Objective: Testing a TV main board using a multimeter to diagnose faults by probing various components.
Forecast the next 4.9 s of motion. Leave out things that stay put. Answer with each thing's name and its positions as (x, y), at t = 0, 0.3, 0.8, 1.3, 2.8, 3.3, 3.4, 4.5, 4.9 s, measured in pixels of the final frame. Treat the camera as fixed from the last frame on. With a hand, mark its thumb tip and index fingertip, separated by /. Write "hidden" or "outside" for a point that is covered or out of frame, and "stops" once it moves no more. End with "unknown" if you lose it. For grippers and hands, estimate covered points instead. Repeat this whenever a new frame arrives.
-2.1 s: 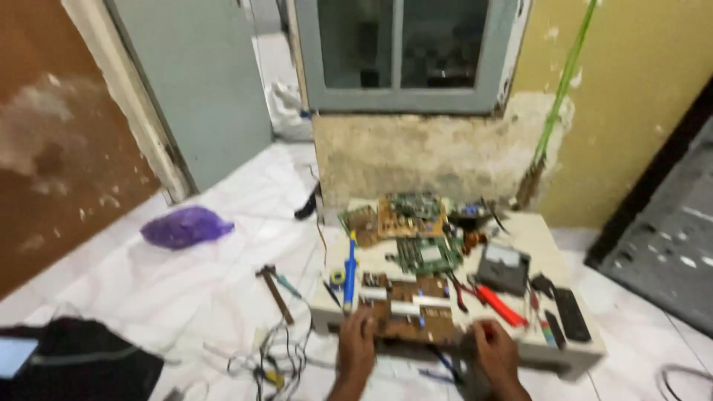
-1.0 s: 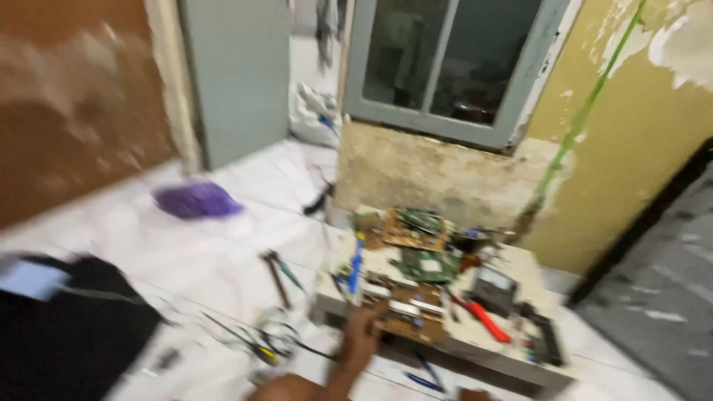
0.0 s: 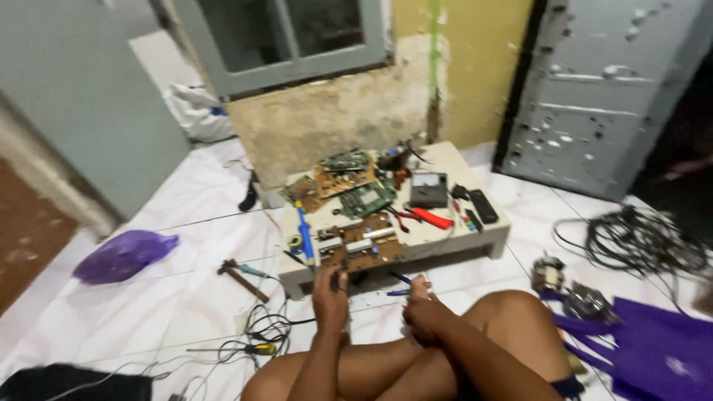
red multimeter probe: hidden hidden (412, 284) (406, 211) (395, 238) (382, 260) (382, 261) (374, 256) (376, 256)
black multimeter probe: (334, 281) (336, 280) (323, 266) (318, 246) (336, 259) (347, 257) stops
left hand: (342, 274)/(339, 266) (345, 274)/(341, 266) (326, 260)/(327, 252) (323, 239)/(319, 237) (345, 252)/(342, 252) (354, 252)/(353, 251) (355, 254)/(354, 252) (356, 258)/(355, 256) (352, 254)/(353, 252)
right hand: (417, 312)/(417, 312) (408, 325)/(403, 314) (408, 282)/(400, 283) (399, 209)/(397, 208) (390, 237)/(386, 235) (379, 261)/(371, 256) (378, 263)/(369, 256) (374, 255)/(367, 255) (371, 256)/(365, 253)

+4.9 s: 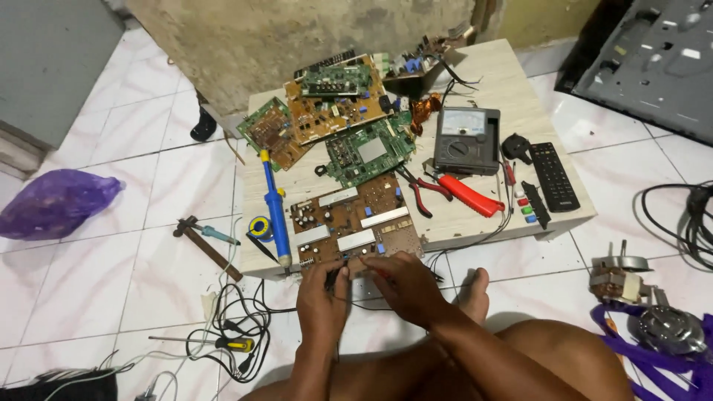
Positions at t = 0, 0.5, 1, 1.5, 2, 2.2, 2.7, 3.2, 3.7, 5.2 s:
red multimeter probe: (379, 271) (372, 265) (371, 265) (371, 264) (370, 264) (371, 264) (371, 264) (372, 262) (410, 230) (411, 257)
black multimeter probe: (332, 277) (329, 274) (330, 276) (331, 276) (332, 276) (332, 276) (333, 276) (328, 275) (298, 273) (362, 277)
left hand: (341, 270)/(342, 264) (339, 267)/(337, 265) (339, 267)/(337, 266) (342, 268)/(340, 267) (341, 268)/(340, 267) (343, 268)/(341, 267) (342, 269)/(342, 267) (337, 267)/(335, 265) (311, 265)/(306, 264) (368, 276)/(369, 269)
right hand: (370, 273)/(362, 260) (373, 272)/(363, 264) (374, 267)/(361, 268) (374, 268)/(362, 265) (374, 267)/(361, 264) (373, 267)/(361, 263) (374, 267)/(360, 264) (375, 265)/(362, 261) (406, 234)/(401, 223) (397, 259)/(393, 254)

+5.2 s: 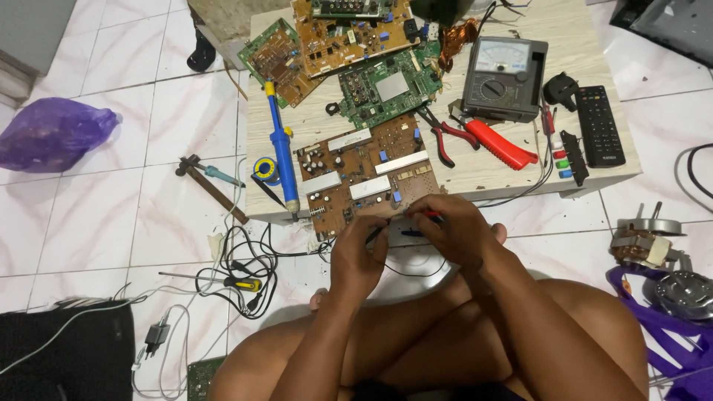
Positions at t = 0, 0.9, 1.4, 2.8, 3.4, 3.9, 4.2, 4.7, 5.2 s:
red multimeter probe: (429, 214) (427, 213) (426, 213) (405, 224) stops
black multimeter probe: (375, 232) (375, 232) (375, 231) (355, 239) stops
left hand: (382, 231)/(383, 224) (383, 231)/(384, 227) (383, 231)/(385, 227) (365, 233)/(365, 231) stops
right hand: (414, 214)/(410, 209) (414, 215)/(410, 208) (415, 215)/(411, 210) (400, 226)/(389, 218) stops

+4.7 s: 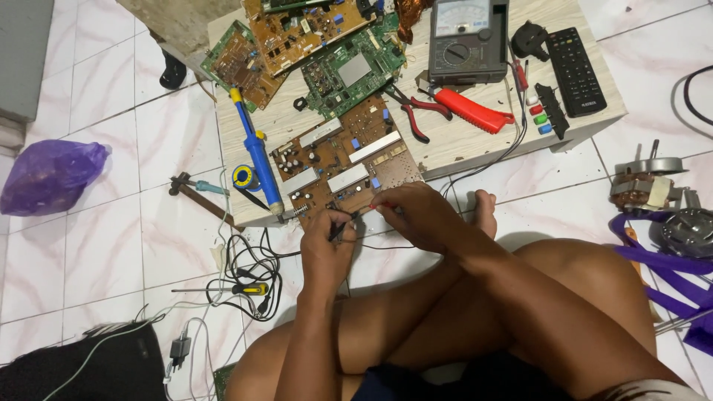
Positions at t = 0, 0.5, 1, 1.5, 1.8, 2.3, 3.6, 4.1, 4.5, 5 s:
brown circuit board with silver heatsinks: (344, 166) (344, 166) (344, 166) (344, 166) (344, 166) (342, 168) (304, 173) (302, 185) (304, 183) (325, 183)
red multimeter probe: (387, 205) (386, 206) (385, 204) (369, 184) (384, 168) (426, 155) (451, 172) (463, 182) (462, 180) (442, 169)
black multimeter probe: (336, 231) (337, 229) (336, 229) (342, 232) (364, 231) (432, 177) (474, 189) (489, 198) (487, 197) (461, 184)
left hand: (348, 226)/(346, 224) (347, 225)/(346, 222) (346, 226)/(345, 222) (359, 221)/(353, 219) (381, 227)/(366, 224) (336, 208)/(338, 220) (319, 275)/(300, 253) (322, 270)/(292, 240) (325, 268)/(293, 232) (313, 257)/(286, 225)
right hand: (380, 207)/(374, 203) (379, 206)/(374, 203) (379, 204)/(372, 200) (376, 207)/(357, 196) (385, 188)/(375, 183) (412, 158)/(406, 156) (431, 194)/(451, 187) (440, 211)/(462, 200) (439, 207)/(460, 199) (423, 191)/(439, 182)

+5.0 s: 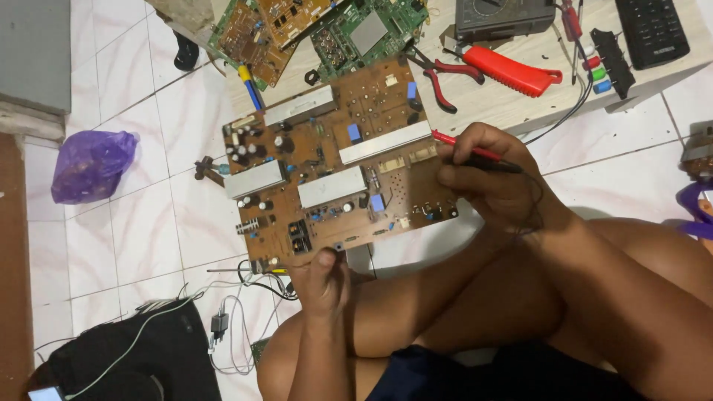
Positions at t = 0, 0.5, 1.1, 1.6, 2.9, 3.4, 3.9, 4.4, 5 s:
brown circuit board with silver heatsinks: (338, 167) (340, 166) (339, 165) (353, 162) (362, 147) stops
red multimeter probe: (468, 147) (467, 146) (469, 145) (468, 144) (454, 154) (428, 188) (443, 175) (415, 195) (408, 198)
black multimeter probe: (490, 164) (485, 162) (490, 163) (486, 158) (458, 175) (429, 207) (346, 224) (352, 209) (358, 210)
left hand: (329, 247)/(299, 214) (332, 241)/(303, 211) (334, 242)/(307, 215) (341, 231)/(336, 228) (366, 210)/(368, 214) (404, 232)/(411, 223) (351, 213)/(352, 206) (364, 202)/(366, 196) (371, 201)/(373, 191)
right hand: (446, 173)/(464, 163) (441, 171)/(458, 158) (444, 170)/(462, 159) (442, 165)/(457, 156) (425, 163)/(424, 160) (434, 218)/(415, 195) (424, 172)/(413, 169) (403, 201)/(398, 188) (399, 201)/(394, 193)

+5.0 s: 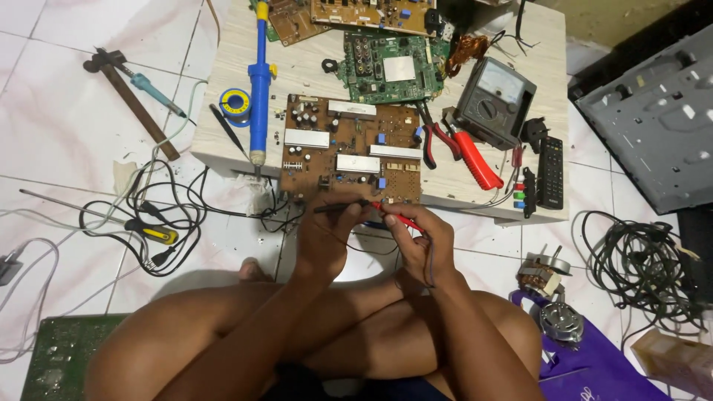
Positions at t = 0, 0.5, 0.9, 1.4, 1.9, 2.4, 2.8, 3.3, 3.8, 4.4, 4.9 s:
black multimeter probe: (335, 207) (336, 206) (345, 211) (347, 213) stops

